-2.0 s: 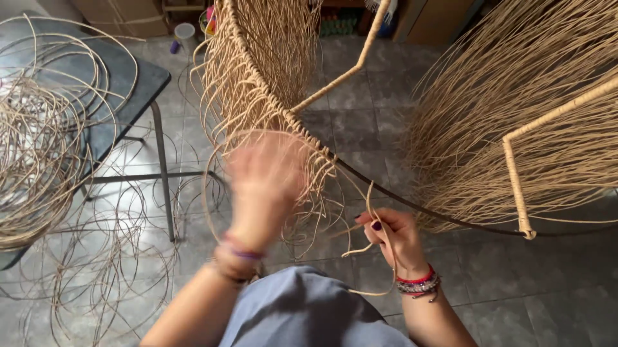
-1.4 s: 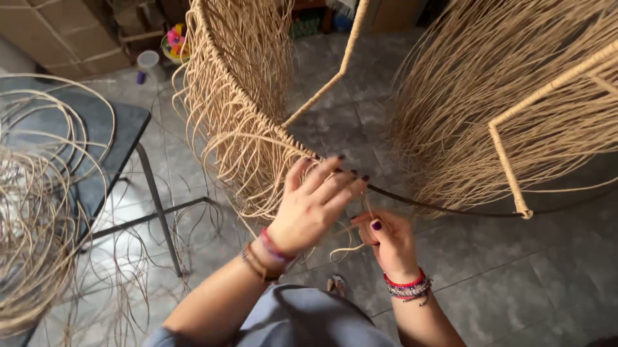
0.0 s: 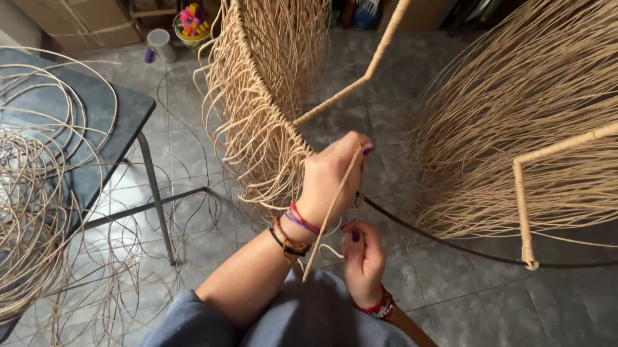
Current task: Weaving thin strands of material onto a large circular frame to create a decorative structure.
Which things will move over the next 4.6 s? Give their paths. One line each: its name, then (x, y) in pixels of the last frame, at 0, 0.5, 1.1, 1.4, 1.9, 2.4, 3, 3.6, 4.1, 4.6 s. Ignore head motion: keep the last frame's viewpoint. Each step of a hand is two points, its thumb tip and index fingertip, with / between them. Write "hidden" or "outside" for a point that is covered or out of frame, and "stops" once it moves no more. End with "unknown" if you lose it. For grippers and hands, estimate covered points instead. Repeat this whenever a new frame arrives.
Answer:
thin tan wicker strand: (348, 178) (352, 175) (320, 209) (277, 216) (257, 186) (272, 195) (199, 138) stops
large circular metal frame with wicker fringe: (386, 214) (386, 214) (386, 214) (366, 214) (357, 198) (353, 173) (239, 102) stops
left hand: (366, 147)/(367, 150) (366, 130)/(362, 137) (315, 230)/(333, 245) (289, 226)/(285, 246) (267, 186)/(277, 201) (296, 205)/(321, 181) (200, 222)/(225, 204) outside outside outside
right hand: (356, 233)/(345, 231) (356, 228)/(346, 223) (331, 243)/(331, 232) (352, 219)/(354, 206) (352, 208)/(355, 202) (349, 198)/(354, 175) (231, 224)/(229, 195) (25, 244)/(6, 220) (12, 185)/outside outside

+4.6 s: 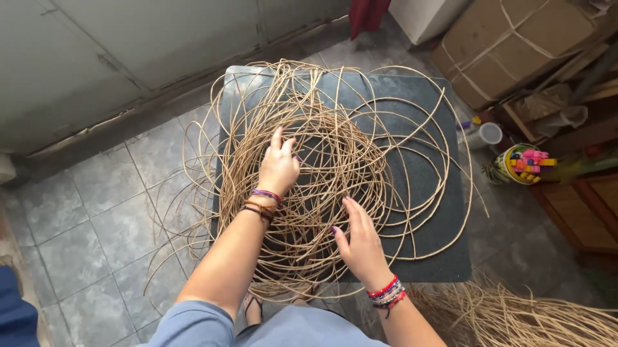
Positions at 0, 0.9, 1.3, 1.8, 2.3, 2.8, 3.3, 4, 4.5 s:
thin tan wicker strand: hidden (308, 238) (351, 334) outside outside outside outside outside outside
left hand: (293, 160)/(293, 142) (287, 233)/(311, 224) outside outside outside outside outside outside outside
right hand: (335, 229)/(343, 200) (324, 293)/(306, 297) outside outside outside outside outside outside outside

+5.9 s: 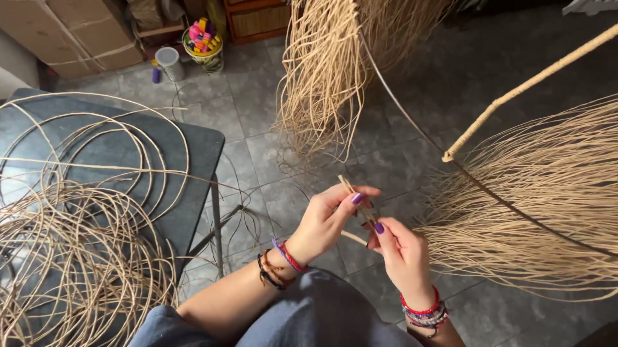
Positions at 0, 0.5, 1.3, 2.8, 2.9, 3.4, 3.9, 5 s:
thin tan wicker strand: (355, 207) (387, 179) (384, 166) (392, 191) (333, 173) (399, 193) (398, 186) (423, 187)
left hand: (357, 197)/(376, 193) (387, 167)/(404, 168) (368, 120)/(378, 139) (357, 177)/(370, 161) (390, 226)/(404, 183) (384, 207)/(403, 174) (385, 185)/(391, 181) (390, 179)/(401, 157)
right hand: (380, 226)/(369, 229) (398, 204)/(388, 210) (407, 217)/(399, 210) (442, 240)/(435, 234) (420, 225)/(416, 223) (429, 223)/(427, 222) (440, 220)/(432, 217) (468, 205)/(455, 195)

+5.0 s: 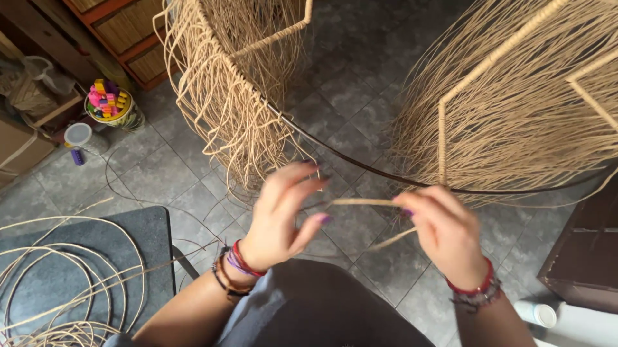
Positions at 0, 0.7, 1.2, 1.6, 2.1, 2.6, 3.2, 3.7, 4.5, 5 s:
thin tan wicker strand: (367, 202) (373, 192) (389, 191) (372, 188) (361, 195) (363, 191) (362, 188) (361, 188) (359, 191) (355, 183)
left hand: (326, 225)/(329, 193) (357, 227)/(364, 229) (382, 176)/(383, 158) (367, 222)/(371, 205) (344, 218)/(357, 226) (364, 223)/(371, 220) (372, 223)/(370, 233) (370, 226)/(365, 235) (360, 246)/(350, 252) (360, 215)/(350, 235)
right hand: (413, 203)/(398, 199) (376, 216)/(362, 206) (389, 201)/(400, 189) (381, 212)/(374, 213) (379, 200)/(375, 197) (379, 197)/(376, 191) (378, 193)/(372, 189) (379, 190)/(372, 185) (376, 192)/(367, 187) (370, 194)/(364, 189)

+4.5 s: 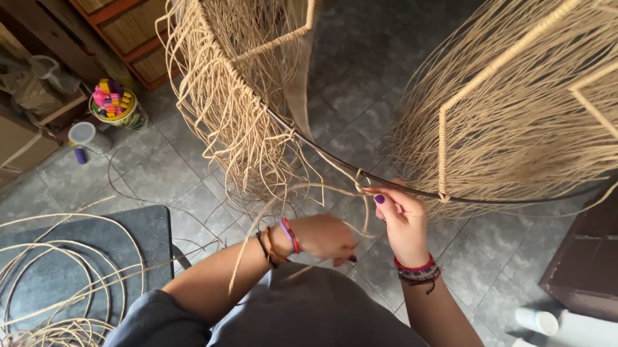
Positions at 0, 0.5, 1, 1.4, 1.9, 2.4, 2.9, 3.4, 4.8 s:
thin tan wicker strand: (359, 193) (356, 184) (338, 191) (312, 160) (349, 186) (356, 196) (359, 202) (352, 203) (362, 175)
large circular metal frame with wicker fringe: (330, 155) (330, 155) (330, 155) (330, 155) (330, 155) (330, 155) (330, 155) (309, 148) (379, 175)
left hand: (360, 247)/(350, 253) (360, 217)/(350, 236) (319, 227)/(317, 225) (344, 182)/(357, 190) (342, 105)/(329, 136) (345, 88)/(339, 113) (320, 138)/(326, 163) (301, 193)/(292, 223) (321, 203)/(330, 162)
right hand: (376, 194)/(367, 188) (371, 195)/(364, 190) (362, 199)/(353, 195) (351, 209)/(346, 201) (354, 209)/(346, 215) (351, 215)/(345, 238) (351, 222)/(344, 238) (363, 198)/(364, 183) (417, 185)/(420, 170)

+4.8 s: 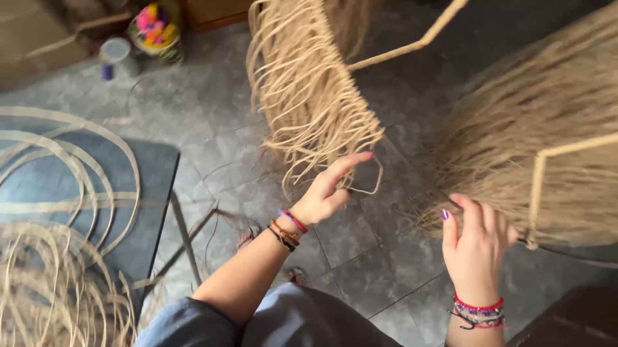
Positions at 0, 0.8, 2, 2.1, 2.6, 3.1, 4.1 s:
thin tan wicker strand: (68, 204) (68, 204) (104, 200) (108, 225) (193, 189) (208, 220) (271, 236)
large circular metal frame with wicker fringe: (425, 188) (192, 141) stops
left hand: (342, 196)/(367, 158) (126, 262)/(108, 231) (86, 223)/(99, 195) (63, 219)/(74, 201) (263, 246)/(270, 244) (188, 239)/(208, 242) (282, 212)/(299, 229)
right hand: (447, 213)/(454, 198) (176, 246)/(155, 229) (199, 219)/(190, 217) (238, 229)/(231, 227) (234, 223)/(219, 217) (319, 256)/(310, 255) (325, 269)/(312, 271)

